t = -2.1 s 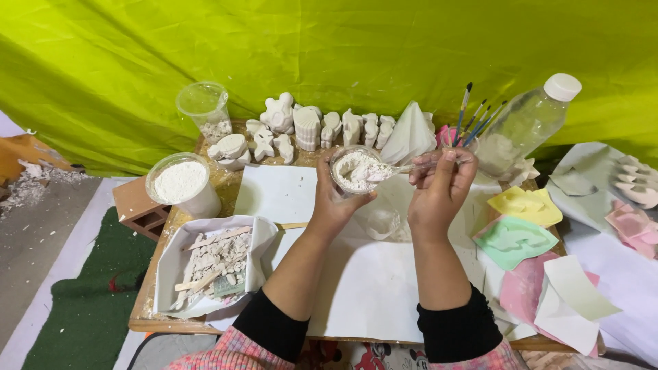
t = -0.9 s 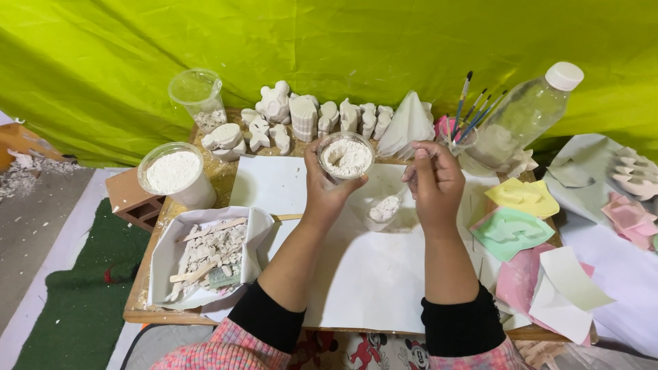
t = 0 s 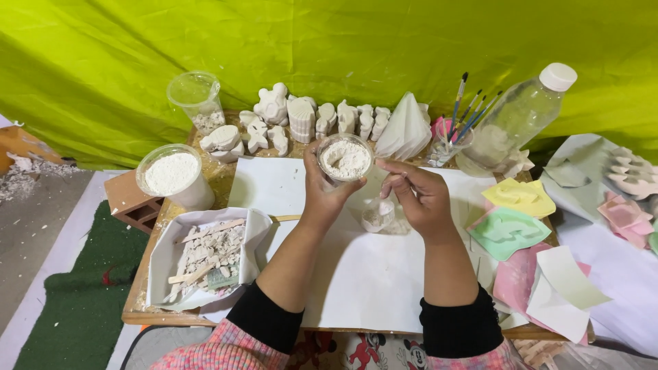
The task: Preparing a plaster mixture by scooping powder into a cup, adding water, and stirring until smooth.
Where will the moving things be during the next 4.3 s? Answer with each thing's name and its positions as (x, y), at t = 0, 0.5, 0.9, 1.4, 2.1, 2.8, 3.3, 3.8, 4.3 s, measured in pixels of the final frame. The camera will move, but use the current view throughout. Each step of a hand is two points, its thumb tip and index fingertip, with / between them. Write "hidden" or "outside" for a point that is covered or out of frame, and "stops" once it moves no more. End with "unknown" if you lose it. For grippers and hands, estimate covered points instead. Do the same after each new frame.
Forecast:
clear plastic spoon: (390, 195) (399, 199) (407, 189) (402, 154) (389, 167) (388, 164) (389, 161) (396, 160) (401, 160)
right hand: (392, 176)/(378, 166) (427, 166)/(405, 190) (472, 151)/(441, 173) (451, 157)/(437, 144) (406, 169)/(386, 167) (408, 156)/(410, 159) (434, 149)/(434, 153) (446, 152)/(447, 153) (450, 148)/(452, 152)

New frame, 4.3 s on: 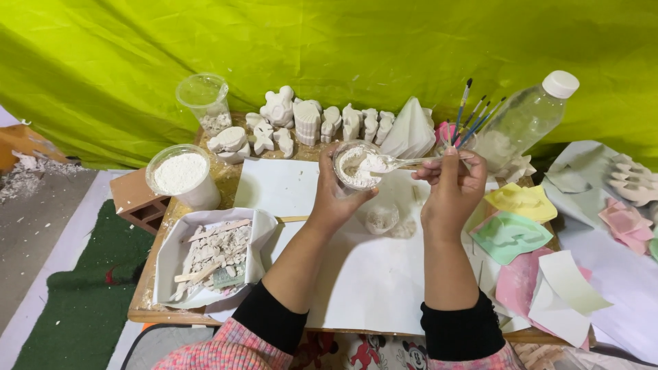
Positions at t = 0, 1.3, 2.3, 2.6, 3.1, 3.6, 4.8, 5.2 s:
clear plastic spoon: (405, 161) (420, 184) (402, 199) (396, 208) (417, 192) (398, 161) (391, 168) (391, 166)
right hand: (454, 150)/(456, 155) (465, 151)/(464, 156) (409, 178)/(411, 185) (394, 186)/(395, 193) (466, 171)/(461, 180) (453, 161)/(453, 162) (417, 167)/(407, 170) (421, 160)/(412, 164)

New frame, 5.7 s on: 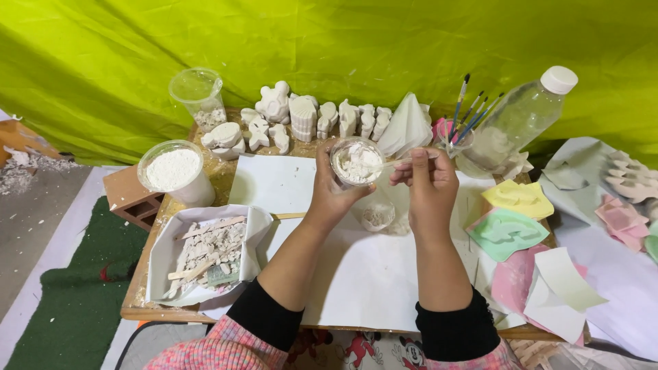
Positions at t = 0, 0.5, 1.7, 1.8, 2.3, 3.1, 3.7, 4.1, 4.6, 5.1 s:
clear plastic cup of plaster powder: (355, 165) (354, 166) (347, 162) (344, 161) (345, 159) (347, 160) (348, 159) (350, 162) (340, 156) (305, 146)
clear plastic spoon: (390, 162) (392, 162) (418, 174) (420, 181) (404, 190) (397, 194) (402, 198) (432, 170) (380, 150) (329, 128)
left hand: (375, 188)/(341, 144) (376, 189)/(341, 144) (371, 182)/(332, 142) (368, 178)/(327, 141) (368, 177)/(328, 141) (370, 179)/(332, 141) (371, 178)/(332, 138) (374, 181)/(335, 141) (371, 169)/(319, 137) (331, 150)/(278, 140)
right hand: (422, 150)/(413, 155) (432, 149)/(428, 148) (472, 145)/(466, 151) (470, 146)/(465, 150) (424, 152)/(423, 150) (396, 176)/(397, 174) (405, 176)/(406, 172) (500, 167)/(493, 158) (416, 156)/(437, 139) (558, 105)/(606, 105)

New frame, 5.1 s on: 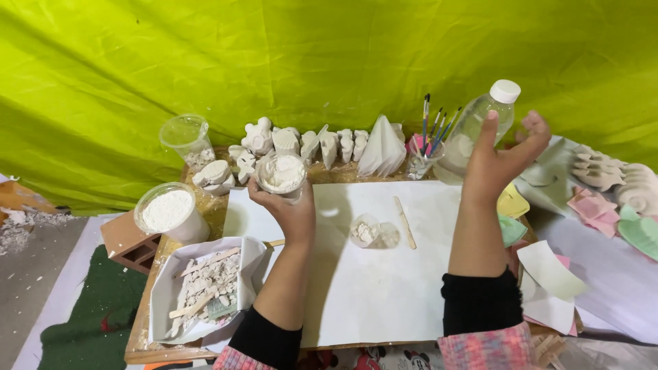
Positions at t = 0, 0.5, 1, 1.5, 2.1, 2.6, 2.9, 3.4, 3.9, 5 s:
clear plastic water bottle: (473, 136) (471, 139) (469, 136) (486, 138) (461, 173) (453, 167) stops
white bottle cap: (505, 90) (506, 89) (509, 88) (544, 100) (504, 134) (488, 121) stops
left hand: (306, 180)/(255, 176) (336, 201)/(297, 194) (380, 236)/(363, 177) (383, 240)/(370, 184) (386, 239)/(371, 187) (386, 238)/(372, 190) (386, 235)/(371, 188) (385, 232)/(371, 188) (384, 231)/(372, 189) (379, 260)/(372, 201)
right hand: (493, 117)/(529, 112) (486, 80)/(513, 85) (493, 81)/(521, 87) (527, 86)/(560, 97) (482, 124)/(521, 130) (466, 110)/(503, 117) (467, 115)/(505, 123) (478, 118)/(501, 119) (475, 115)/(494, 121) (499, 124)/(489, 112)

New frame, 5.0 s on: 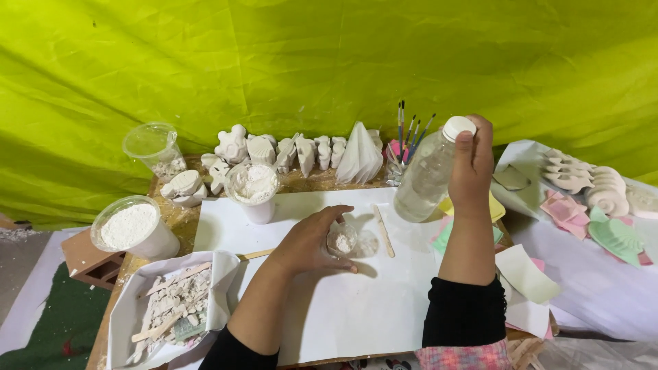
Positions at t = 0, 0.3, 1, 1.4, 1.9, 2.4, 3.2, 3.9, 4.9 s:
small clear mixing cup: (342, 239) (342, 240) (341, 241) (343, 236) (343, 235) (334, 213) (326, 203) (325, 206) (328, 199)
white bottle cap: (460, 128) (459, 129) (458, 128) (457, 126) (459, 126) (382, 163) (364, 190) stops
left hand: (355, 271)/(349, 209) (348, 269)/(340, 228) (344, 263)/(342, 234) (345, 257)/(342, 225) (345, 257)/(344, 224) (343, 228)/(328, 204) (344, 215)/(325, 201) (339, 223)/(333, 209) (336, 219)/(333, 192)
right hand: (470, 132)/(461, 120) (465, 133)/(469, 114) (451, 131)/(480, 110) (452, 129)/(463, 124) (449, 132)/(465, 123) (373, 170)/(391, 167) (363, 200)/(368, 202) (407, 160)/(482, 157) (400, 181)/(447, 157)

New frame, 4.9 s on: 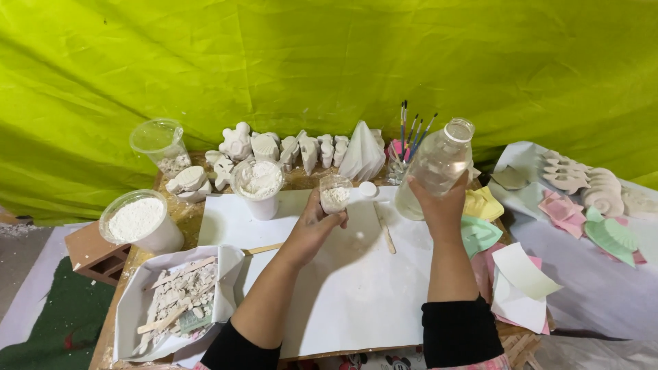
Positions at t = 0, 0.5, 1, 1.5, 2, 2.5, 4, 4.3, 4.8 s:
small clear mixing cup: (334, 195) (349, 201) (360, 211) (360, 211) (359, 210) (403, 180) (405, 174) (388, 181) (368, 195)
clear plastic water bottle: (437, 168) (436, 169) (432, 167) (433, 167) (433, 167) (444, 161) (439, 164) (423, 167) (402, 177)
left hand: (343, 215)/(340, 188) (360, 223)/(348, 188) (372, 236)/(363, 197) (374, 234)/(364, 197) (373, 233)/(364, 196) (417, 205)/(394, 163) (425, 194)/(397, 159) (405, 201)/(378, 163) (386, 216)/(360, 177)
right hand: (406, 179)/(453, 156) (405, 179)/(457, 160) (406, 179)/(460, 160) (400, 178)/(459, 160) (404, 178)/(462, 157) (403, 180)/(464, 156) (397, 192)/(457, 157) (387, 188)/(442, 157) (382, 189)/(430, 159)

